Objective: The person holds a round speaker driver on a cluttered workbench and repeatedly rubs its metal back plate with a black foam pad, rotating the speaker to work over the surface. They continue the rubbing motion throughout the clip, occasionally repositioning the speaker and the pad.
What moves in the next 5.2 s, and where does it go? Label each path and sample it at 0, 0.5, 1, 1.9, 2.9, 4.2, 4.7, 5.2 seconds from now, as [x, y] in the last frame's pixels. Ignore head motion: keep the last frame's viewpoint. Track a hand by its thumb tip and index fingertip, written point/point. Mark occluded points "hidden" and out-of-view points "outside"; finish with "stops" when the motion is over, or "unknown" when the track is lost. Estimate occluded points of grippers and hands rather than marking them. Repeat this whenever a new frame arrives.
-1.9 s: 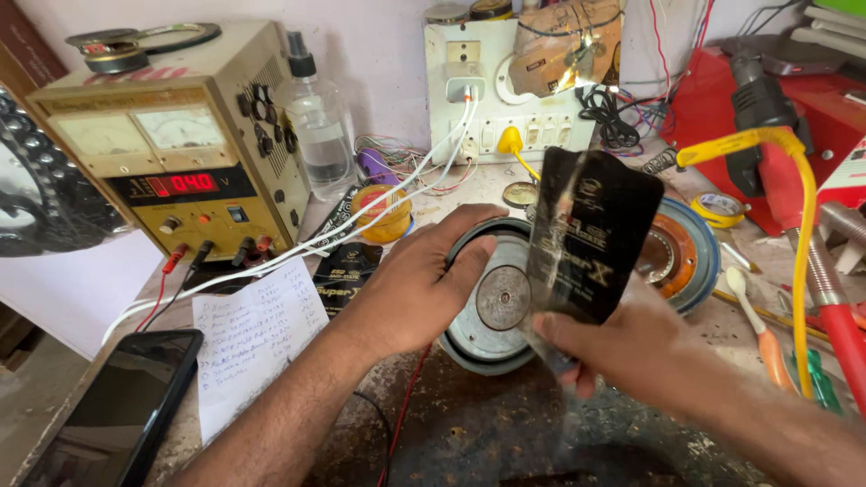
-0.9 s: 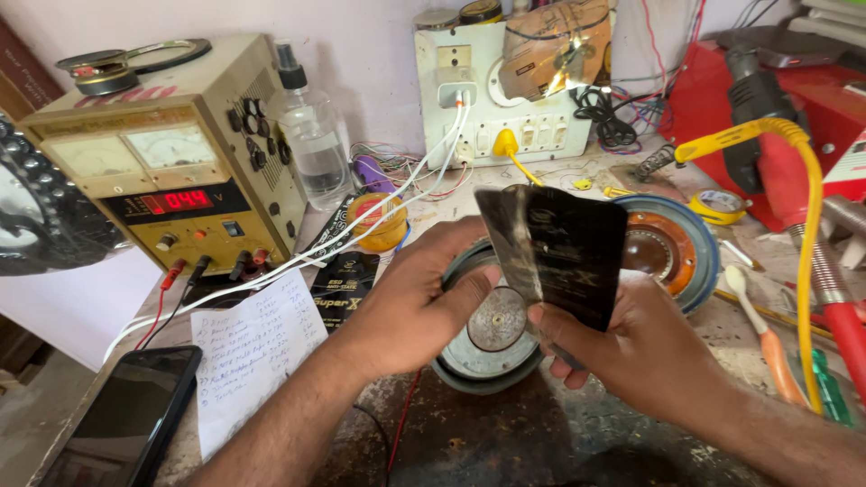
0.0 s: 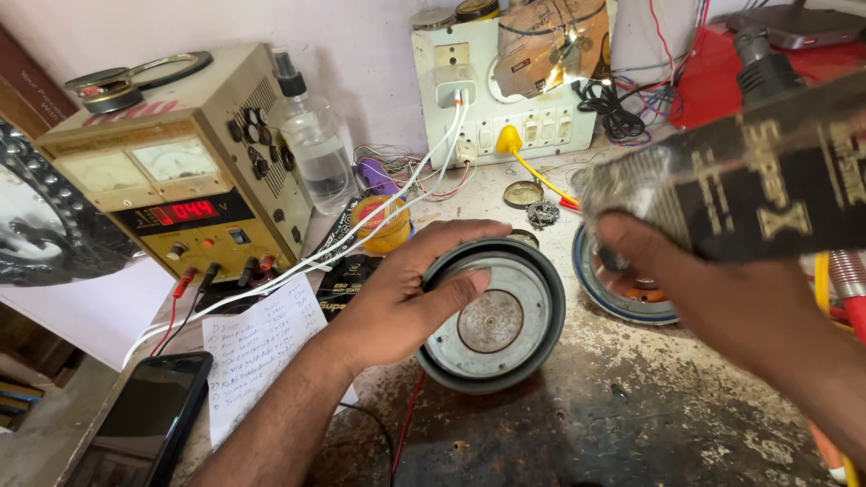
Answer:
thin black pad with gold lettering: [737, 183] [577, 403] [546, 414] [586, 290] [550, 409] [588, 409] [581, 405] [659, 410]
left hand: [483, 283]/[501, 236] [480, 264]/[506, 231] [491, 262]/[517, 228] [490, 268]/[512, 232] [488, 268]/[517, 230] [486, 267]/[510, 229] [495, 269]/[522, 231] [483, 254]/[506, 223]
right hand: [598, 259]/[606, 265] [571, 355]/[524, 325] [551, 366]/[500, 333] [619, 403]/[598, 374] [558, 366]/[503, 340] [590, 341]/[532, 309] [555, 349]/[510, 304] [564, 373]/[517, 325]

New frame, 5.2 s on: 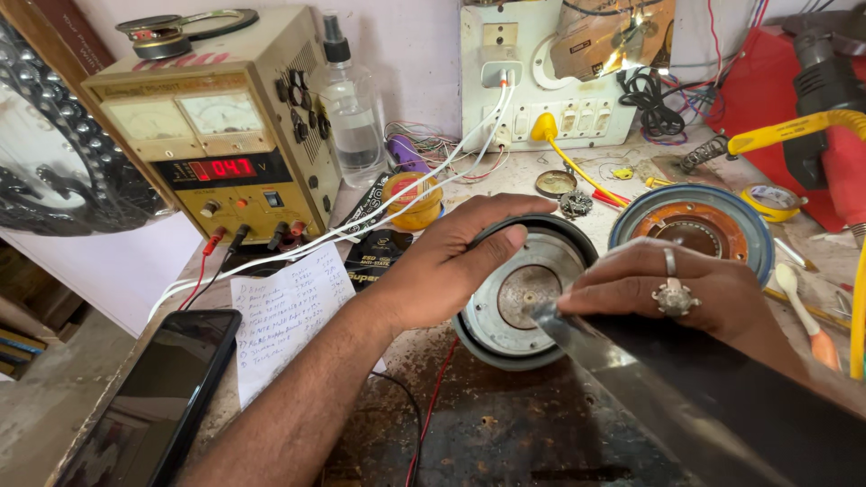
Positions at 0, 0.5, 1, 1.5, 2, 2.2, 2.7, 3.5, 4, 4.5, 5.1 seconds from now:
round metal speaker driver: [526, 292] [532, 298] [534, 299] [535, 300] [541, 303] [545, 305] [535, 293] [541, 298] [542, 300] [547, 308] [543, 300]
thin black pad with gold lettering: [704, 399] [633, 388] [662, 444] [621, 397] [580, 403] [567, 408] [601, 419] [595, 401] [609, 399] [679, 249] [600, 466]
left hand: [525, 236]/[548, 207] [544, 246]/[564, 216] [548, 242]/[569, 217] [553, 246]/[574, 218] [562, 250]/[586, 219] [563, 254]/[589, 226] [541, 234]/[561, 210] [545, 240]/[575, 212] [551, 244]/[581, 216] [567, 276]/[594, 244] [542, 247]/[571, 221]
right hand: [603, 357]/[560, 307] [614, 316]/[565, 275] [600, 394]/[549, 380] [606, 335]/[558, 293] [582, 346]/[535, 315] [588, 334]/[542, 302] [633, 464]/[567, 421] [606, 339]/[545, 306] [601, 333]/[549, 309] [624, 340]/[625, 327] [627, 431]/[609, 405]

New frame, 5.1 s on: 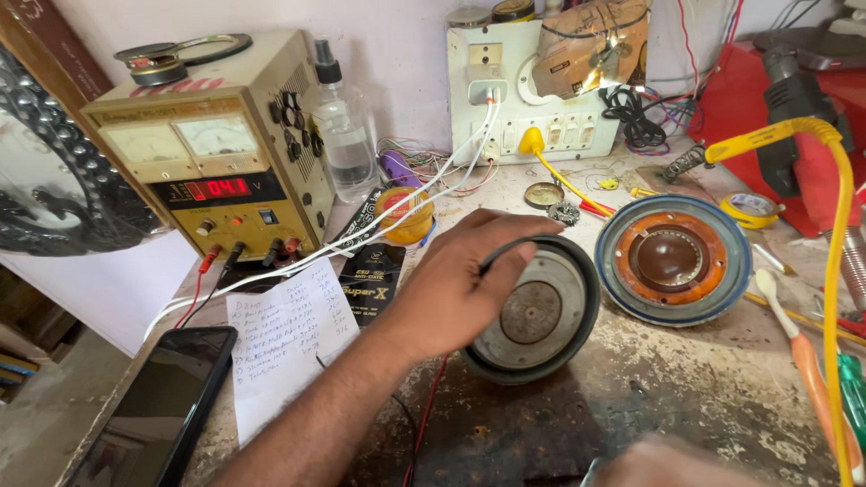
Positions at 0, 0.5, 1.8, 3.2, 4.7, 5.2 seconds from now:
round metal speaker driver: [530, 310] [526, 309] [534, 312] [521, 308] [513, 311] [515, 316]
thin black pad with gold lettering: [593, 473] [585, 410] [660, 433] [598, 432] [587, 423] [577, 429]
left hand: [527, 259]/[555, 233] [525, 256]/[546, 230] [530, 267]/[562, 230] [512, 261]/[544, 225] [513, 260]/[533, 225] [520, 270]/[542, 231]
right hand: [618, 438]/[600, 412] [598, 351]/[547, 324] [620, 474]/[586, 422] [608, 353]/[540, 322] [605, 362]/[536, 328] [571, 361]/[524, 333]

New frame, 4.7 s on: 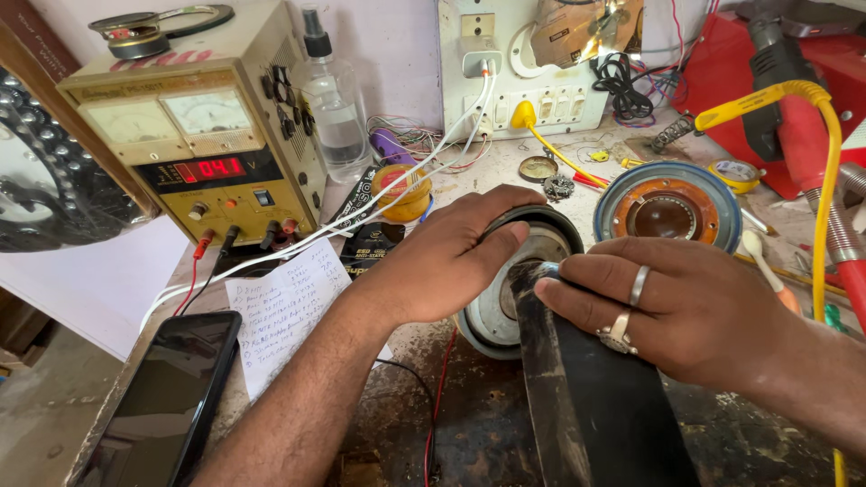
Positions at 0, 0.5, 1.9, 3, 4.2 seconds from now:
round metal speaker driver: [520, 281] [522, 286] [517, 286] [509, 298] [495, 289]
thin black pad with gold lettering: [598, 381] [589, 388] [561, 372] [551, 401] [561, 395]
left hand: [520, 230]/[535, 196] [527, 240]/[545, 202] [513, 246]/[539, 203] [502, 265]/[542, 218] [500, 244]/[524, 216]
right hand: [611, 324]/[546, 295] [579, 326]/[535, 300] [592, 315]/[543, 274] [562, 342]/[527, 313] [567, 331]/[514, 291]

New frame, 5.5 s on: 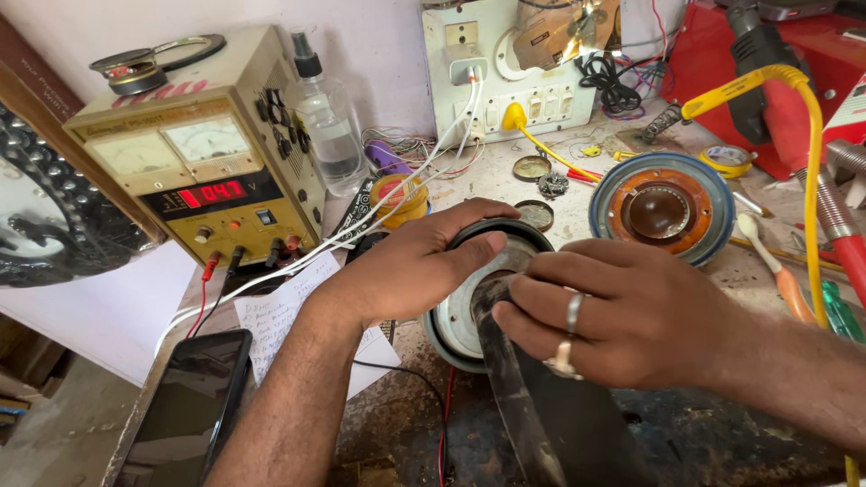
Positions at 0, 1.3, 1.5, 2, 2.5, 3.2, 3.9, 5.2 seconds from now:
round metal speaker driver: [490, 295] [535, 264] [528, 259] [511, 256] [520, 261] [512, 268] stops
thin black pad with gold lettering: [555, 399] [726, 229] [633, 352] [537, 362] [524, 360] [651, 274] [569, 370] [543, 297]
left hand: [499, 244]/[515, 222] [525, 234]/[531, 179] [513, 227]/[524, 179] [495, 215]/[506, 178] [506, 225]/[522, 186] [496, 230]/[516, 194] [503, 221]/[525, 188] [501, 218]/[521, 189]
right hand: [547, 332]/[509, 314] [617, 244]/[609, 229] [611, 287]/[597, 239] [563, 293]/[522, 268] [559, 280]/[526, 259] [598, 294]/[590, 269] [561, 292]/[517, 273] [554, 286]/[543, 259]

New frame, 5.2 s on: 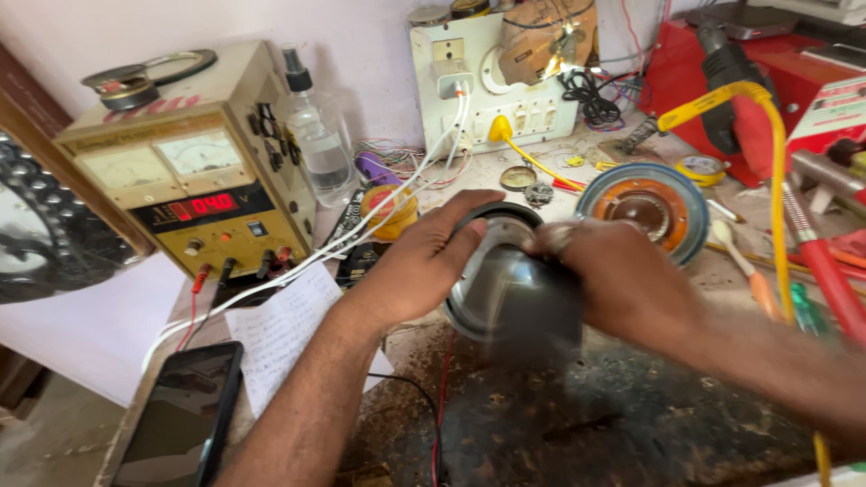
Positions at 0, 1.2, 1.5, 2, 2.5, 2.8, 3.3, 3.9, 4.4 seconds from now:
thin black pad with gold lettering: [530, 304] [553, 386] [566, 386] [541, 344] [513, 449] [713, 279] [528, 274] [501, 318] [494, 258]
right hand: [540, 293]/[529, 267] [549, 314]/[508, 288] [557, 311]/[515, 289] [548, 302]/[529, 268] [531, 429]/[530, 411] [589, 349]/[600, 347] [513, 326]/[519, 314] [504, 340]/[504, 305] [501, 324]/[538, 329]

